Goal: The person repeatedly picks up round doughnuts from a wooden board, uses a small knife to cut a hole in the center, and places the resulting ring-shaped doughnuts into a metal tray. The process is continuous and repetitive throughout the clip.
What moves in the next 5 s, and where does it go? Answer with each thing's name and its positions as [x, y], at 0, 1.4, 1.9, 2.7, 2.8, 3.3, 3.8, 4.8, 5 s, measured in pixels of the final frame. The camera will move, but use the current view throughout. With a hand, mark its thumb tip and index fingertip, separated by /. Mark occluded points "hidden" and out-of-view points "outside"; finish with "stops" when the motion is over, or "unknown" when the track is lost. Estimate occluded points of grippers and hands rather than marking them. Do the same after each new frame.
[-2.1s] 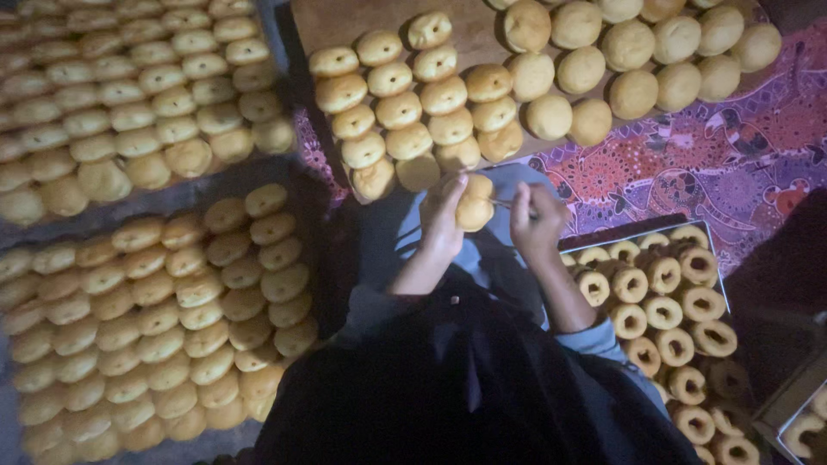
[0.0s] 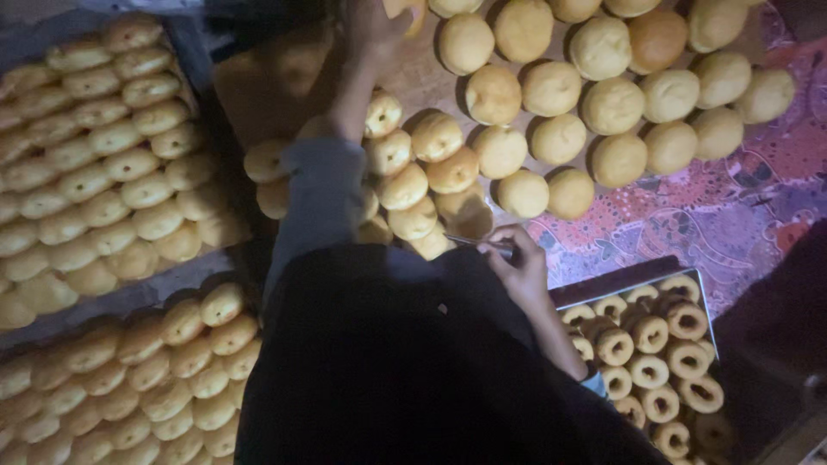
small knife: [473, 243] [481, 330] [490, 321] hidden hidden hidden [589, 256] [575, 288] [539, 284]
round golden-brown doughnut: [406, 13] [439, 300] [447, 303] [468, 295] [467, 295] [462, 283] [450, 96] [422, 76] [422, 76]
round pale doughnut: [523, 194] [523, 194] [523, 194] [523, 194] [523, 194] [523, 194] [523, 194] [523, 220] [486, 254]
left hand: [411, 16]/outside [433, 296]/[425, 260] [452, 292]/[450, 266] [462, 285]/[466, 264] [457, 279]/[462, 259] [468, 288]/[464, 248] [441, 124]/[464, 79] [519, 221]/[519, 189] [473, 227]/[489, 218]
right hand: [485, 247]/[495, 241] [510, 335]/[510, 340] [485, 303]/[489, 316] [507, 291]/[502, 296] [503, 283]/[498, 291] [493, 265]/[493, 274] [639, 256]/[619, 266] [615, 289]/[600, 293] [580, 289]/[567, 292]

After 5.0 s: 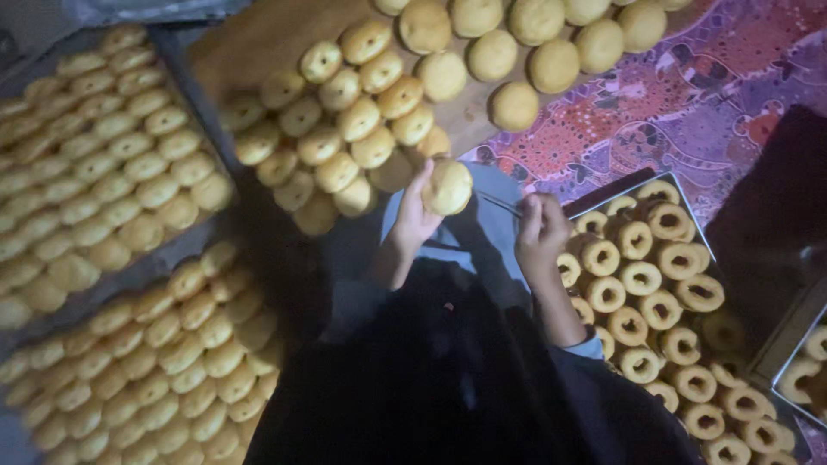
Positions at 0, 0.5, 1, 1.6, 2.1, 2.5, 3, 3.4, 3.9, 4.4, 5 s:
small knife: [499, 203] hidden hidden hidden hidden [603, 179] [582, 195] [530, 179] hidden hidden hidden
round pale doughnut: [447, 187] [406, 242] [418, 243] [446, 218] [492, 184] [481, 118] [472, 122] stops
round pale doughnut: [442, 75] [442, 75] [442, 75] [442, 75] [442, 75] [442, 75] [450, 63] [447, 121] [417, 224] [398, 244] [433, 232]
left hand: [432, 165]/[449, 157] [411, 216]/[415, 207] [418, 222]/[419, 212] [446, 187]/[450, 184] [501, 210]/[495, 157] [475, 134]/[494, 99] [457, 77]/[432, 41] [430, 116]/[440, 100] [416, 210]/[419, 182] [399, 218]/[401, 201] [426, 205]/[428, 192]
right hand: [536, 199]/[526, 207] [438, 221]/[441, 233] [453, 219]/[454, 231] [465, 193]/[471, 209] [522, 162]/[526, 177] [644, 167]/[633, 183] [617, 179]/[605, 194] [550, 179]/[554, 185] [454, 214]/[460, 220] [424, 231]/[431, 238] [445, 200]/[454, 210]

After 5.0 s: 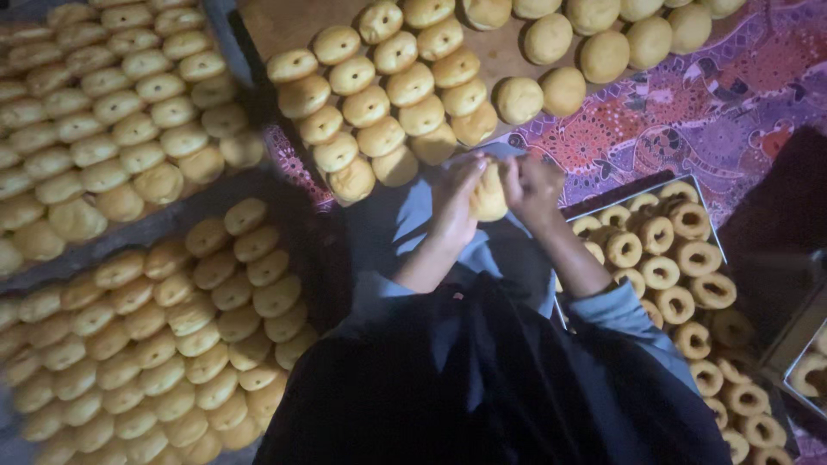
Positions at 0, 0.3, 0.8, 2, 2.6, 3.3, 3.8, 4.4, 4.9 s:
small knife: hidden hidden [554, 116] [564, 144] hidden hidden hidden [630, 108] [611, 157]
round pale doughnut: [486, 190] [501, 186] [522, 133] [509, 68] stops
round golden doughnut: [486, 9] [486, 9] [486, 9] [483, 63] [478, 177] [472, 190] [487, 181] [504, 44] [494, 42]
left hand: [480, 164]/[481, 154] [496, 151]/[501, 151] [525, 161]/[532, 108] [482, 58]/[474, 37] [484, 163]/[480, 138] [475, 170]/[476, 156] [487, 163]/[483, 151] [500, 78]/[517, 25] [487, 46]/outside
right hand: [505, 157]/[510, 169] [516, 157]/[520, 171] [566, 119]/[566, 134] [587, 152]/[586, 152] [507, 173]/[513, 181] [513, 177]/[510, 188] [517, 158]/[514, 168] [679, 95]/[657, 110] [645, 141]/[631, 155]

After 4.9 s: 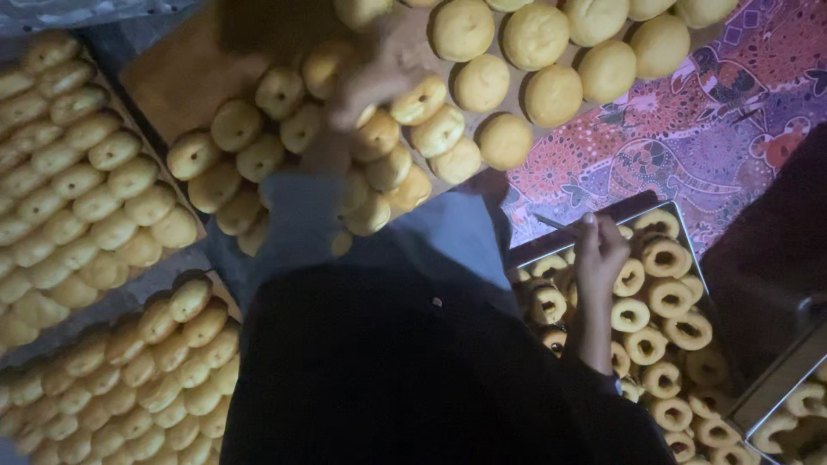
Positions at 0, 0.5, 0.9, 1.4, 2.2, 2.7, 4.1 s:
small knife: [557, 225] [525, 211] [438, 275] [427, 268] [414, 259] [476, 217] [485, 243]
round golden doughnut: [363, 10] [397, 46] [388, 251] [350, 337] [389, 305] [434, 217] [395, 88]
left hand: [415, 100]/[433, 42] [394, 91]/[399, 62] [366, 227]/[385, 195] [366, 305]/[372, 279] [392, 266]/[401, 250] [437, 235]/[449, 175] [388, 153]/[400, 141]
right hand: [592, 211]/[579, 222] [554, 218]/[548, 216] [465, 287]/[469, 288] [386, 317]/[394, 324] [415, 269]/[422, 279] [504, 202]/[501, 210] [518, 243]/[517, 246]

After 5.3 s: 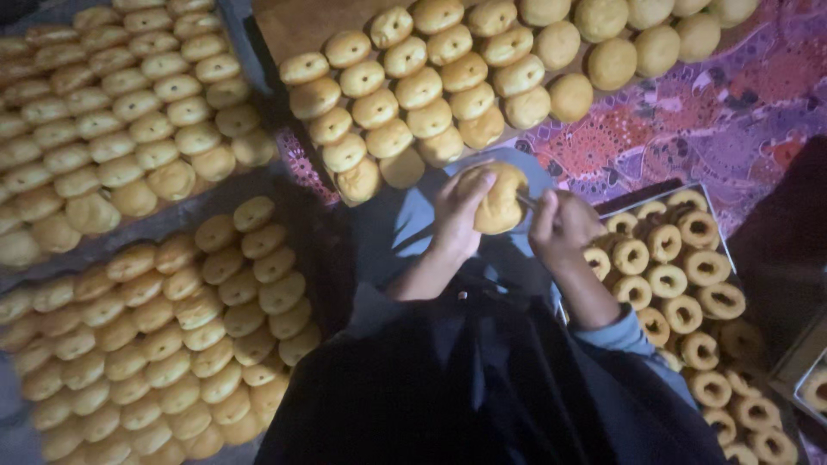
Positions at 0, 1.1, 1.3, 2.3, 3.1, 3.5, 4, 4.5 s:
small knife: [526, 200] [648, 142] [648, 149] [605, 176] [524, 205] [516, 215] [519, 203] [523, 185]
round golden doughnut: [494, 198] [512, 11] outside outside stops
round golden doughnut: [570, 97] [570, 97] [570, 97] [565, 133] [485, 173] [493, 194] [487, 187] [499, 203]
left hand: [491, 176]/[492, 162] [508, 56]/[532, 3] [479, 9]/outside [572, 129]/[565, 101] [490, 169]/[484, 138] [503, 178]/[497, 150] [491, 173]/[482, 156] [506, 179]/[510, 162]
right hand: [547, 183]/[541, 191] [698, 133]/[675, 148] [702, 140]/[678, 157] [637, 176]/[629, 182] [549, 208]/[548, 213] [539, 183]/[533, 200] [542, 189]/[538, 200] [525, 185]/[523, 201]

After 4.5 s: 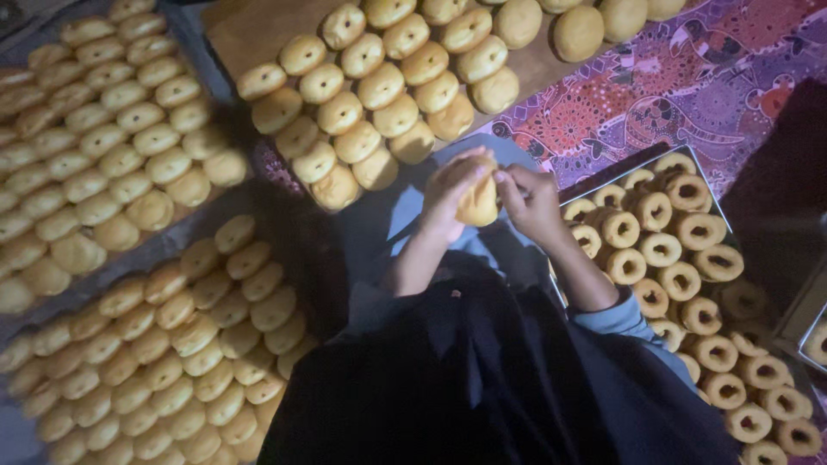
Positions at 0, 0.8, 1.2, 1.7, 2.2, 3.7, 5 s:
small knife: [498, 174] [477, 148] [469, 137] [509, 138] [575, 166] [435, 204] [386, 137]
round golden doughnut: [477, 195] [480, 160] [302, 109] [255, 61] [245, 67] stops
round pale doughnut: [517, 22] [517, 22] [517, 22] [517, 22] [517, 22] [406, 203] [351, 139]
left hand: [480, 171]/[482, 152] [485, 151]/[475, 135] [322, 133]/[303, 90] [264, 78]/[260, 47] [432, 8]/outside [407, 188]/[406, 169] [368, 158]/[348, 105]
right hand: [499, 175]/[500, 191] [505, 131]/[505, 142] [502, 112]/[496, 130] [548, 115]/[539, 142] [616, 154]/[600, 171] [440, 189]/[441, 199] [401, 112]/[410, 122]

